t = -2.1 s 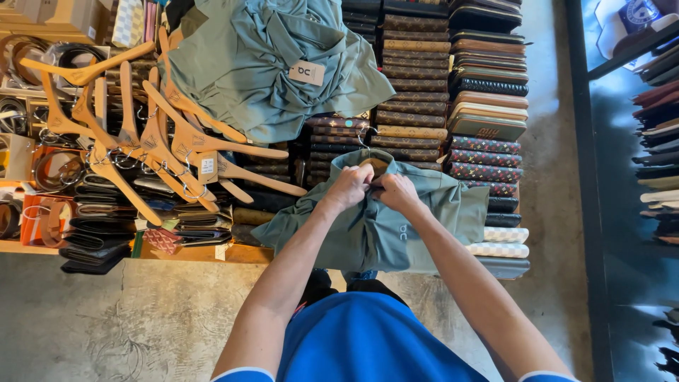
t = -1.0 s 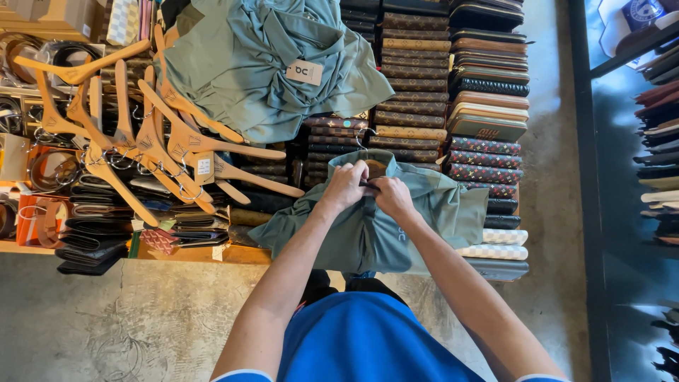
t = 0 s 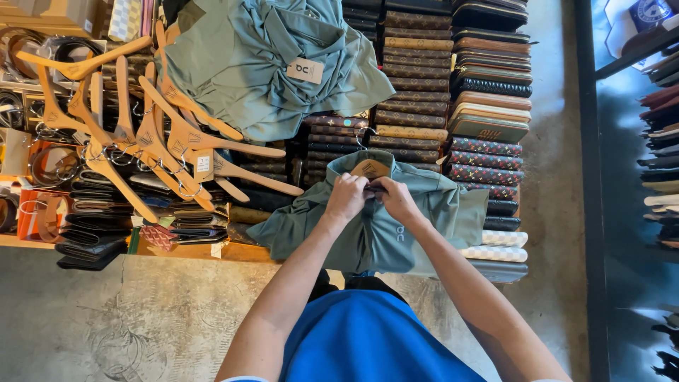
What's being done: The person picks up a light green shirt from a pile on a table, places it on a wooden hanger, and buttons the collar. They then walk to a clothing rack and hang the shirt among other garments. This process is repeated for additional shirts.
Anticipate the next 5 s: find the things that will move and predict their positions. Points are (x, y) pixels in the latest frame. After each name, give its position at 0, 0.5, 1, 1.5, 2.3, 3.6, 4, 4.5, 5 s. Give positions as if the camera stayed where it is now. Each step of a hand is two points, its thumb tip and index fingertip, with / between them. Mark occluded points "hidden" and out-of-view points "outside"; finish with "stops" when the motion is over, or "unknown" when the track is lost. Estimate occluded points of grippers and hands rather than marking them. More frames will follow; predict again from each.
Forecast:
left hand: (373, 197)/(368, 186) (371, 196)/(371, 190) (364, 192)/(369, 189) (369, 198)/(365, 191) (376, 201)/(372, 195) (382, 200)/(370, 203) (380, 199)/(370, 204) (371, 197)/(371, 197) (370, 198)/(371, 197)
right hand: (375, 196)/(370, 189) (379, 196)/(374, 182) (380, 196)/(374, 194) (378, 199)/(375, 188) (382, 201)/(383, 202) (384, 205)/(381, 207) (383, 204)/(378, 205) (384, 201)/(382, 193) (382, 200)/(379, 198)

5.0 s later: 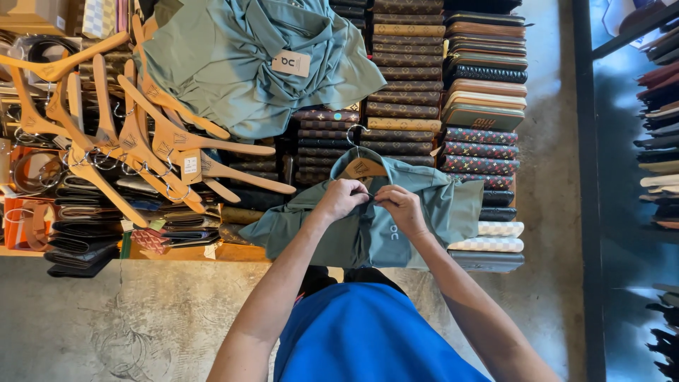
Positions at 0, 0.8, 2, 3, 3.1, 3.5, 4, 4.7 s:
light green polo shirt with white logo: (367, 218) (366, 217) (364, 217) (440, 243) (473, 265) outside outside outside
wooden hanger: (363, 168) (362, 166) (363, 167) (445, 206) (474, 231) (632, 373) outside outside
left hand: (367, 199)/(368, 198) (366, 201)/(360, 193) (363, 191)/(361, 184) (425, 215)/(448, 207) (451, 242)/(484, 238) outside outside outside
right hand: (379, 201)/(375, 199) (376, 205)/(376, 197) (365, 196)/(368, 187) (427, 211)/(465, 214) (454, 236)/(499, 244) outside outside outside

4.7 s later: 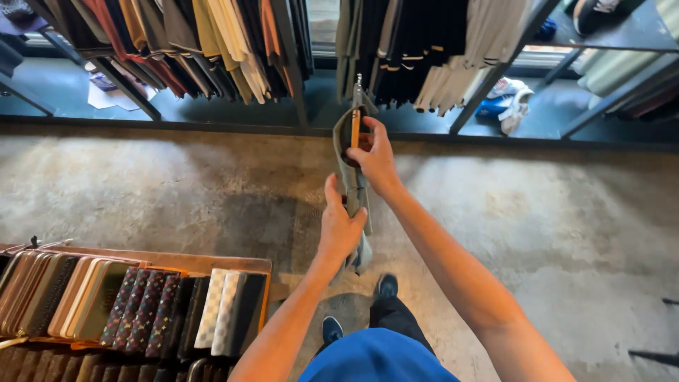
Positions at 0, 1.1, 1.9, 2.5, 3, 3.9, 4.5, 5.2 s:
light green polo shirt with white logo: (353, 170) outside outside outside outside (324, 40) hidden hidden
wooden hanger: (355, 127) outside (291, 14) outside outside hidden hidden hidden
left hand: (363, 212)/(331, 175) outside outside outside outside (274, 51)/(259, 40) (205, 156)/(189, 156) outside
right hand: (347, 151)/(363, 120) outside outside outside outside (274, 36)/(258, 29) (207, 155)/(176, 150) outside

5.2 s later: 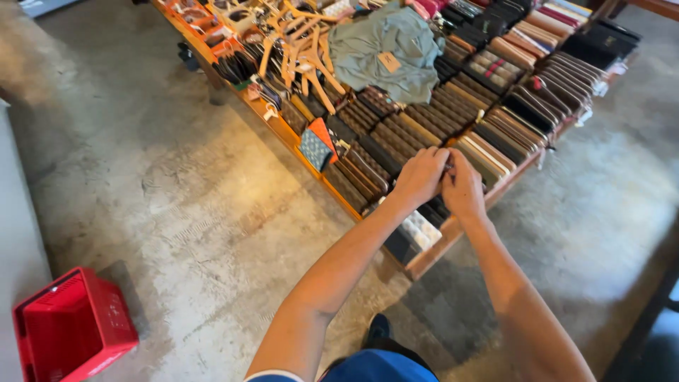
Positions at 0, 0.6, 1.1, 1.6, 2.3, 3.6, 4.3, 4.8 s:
light green polo shirt with paper tag: (384, 53) (384, 53) (384, 53) (384, 53) (384, 53) outside outside (351, 80)
wooden hanger: (310, 58) (310, 58) (310, 58) (315, 47) (309, 32) outside outside (314, 36)
left hand: (442, 178)/(444, 162) (345, 83)/(349, 69) (316, 50)/(315, 41) (316, 65)/(315, 61) (319, 27)/(319, 39) outside outside (306, 36)/(302, 39)
right hand: (446, 179)/(447, 151) (351, 76)/(350, 59) (317, 48)/(318, 31) (327, 64)/(328, 53) (314, 59)/(319, 57) outside outside (380, 68)/(378, 52)

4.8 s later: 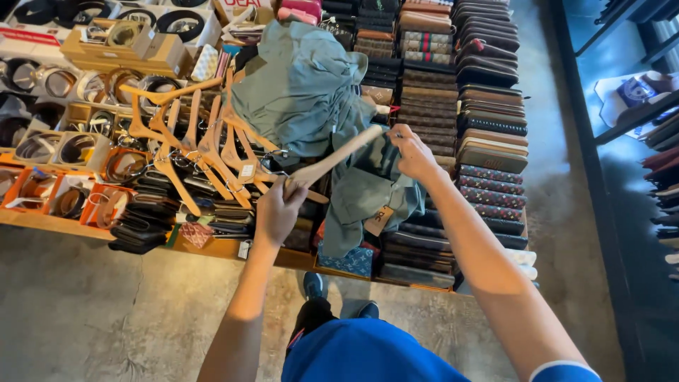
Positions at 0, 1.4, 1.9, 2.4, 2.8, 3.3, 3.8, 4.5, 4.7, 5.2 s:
light green polo shirt with paper tag: (371, 186) (380, 186) (381, 198) (388, 199) (387, 199) (387, 197) (384, 199) (383, 205) (382, 195) (387, 184)
wooden hanger: (308, 175) (355, 178) (364, 201) (370, 191) (370, 191) (370, 191) (370, 191) (375, 196) (374, 188) (394, 144)
left hand: (308, 187)/(299, 191) (353, 215)/(349, 194) (360, 230)/(358, 221) (371, 221)/(370, 216) (380, 221)/(375, 217) (382, 211)/(381, 211) (369, 208)/(368, 206) (343, 220)/(340, 212) (341, 211)/(342, 201) (348, 153)/(338, 153)
right hand: (409, 158)/(387, 138) (383, 190)/(393, 181) (394, 205)/(404, 208) (379, 210)/(384, 217) (379, 214)/(380, 220) (387, 202)/(380, 207) (410, 195)/(404, 203) (396, 201)/(399, 184) (400, 193)/(400, 174) (426, 171)/(427, 152)

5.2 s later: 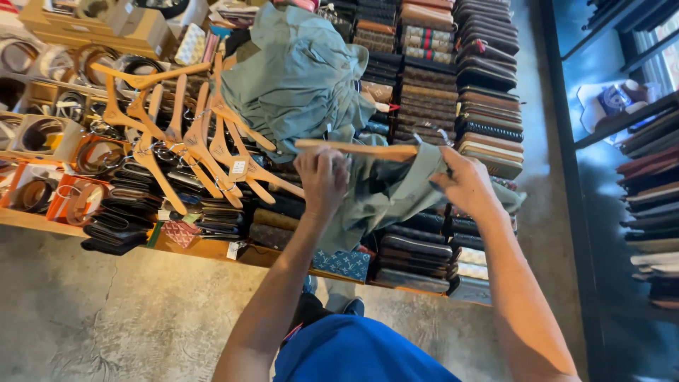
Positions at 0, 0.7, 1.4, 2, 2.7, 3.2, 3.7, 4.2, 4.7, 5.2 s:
light green polo shirt with paper tag: (393, 193) (423, 200) (429, 201) (439, 192) (470, 180) (500, 157) (599, 210) (476, 219) (403, 229) (402, 222)
wooden hanger: (403, 153) (465, 173) (469, 170) (467, 158) (481, 131) (542, 46) outside (519, 131) (417, 171) (410, 164)
left hand: (354, 160)/(343, 159) (336, 142)/(343, 125) (353, 122)/(347, 120) (354, 142)/(346, 125) (394, 156)/(396, 115) (389, 91)/(427, 32) (444, 70)/outside (437, 160)/(443, 119) (389, 184)/(383, 170) (403, 190)/(395, 174)
right hand: (432, 181)/(435, 161) (488, 204)/(493, 184) (489, 206)/(504, 187) (498, 190)/(520, 162) (513, 162)/(523, 128) (673, 174)/outside outside (567, 190)/(568, 154) (413, 206)/(410, 193) (412, 199)/(411, 197)

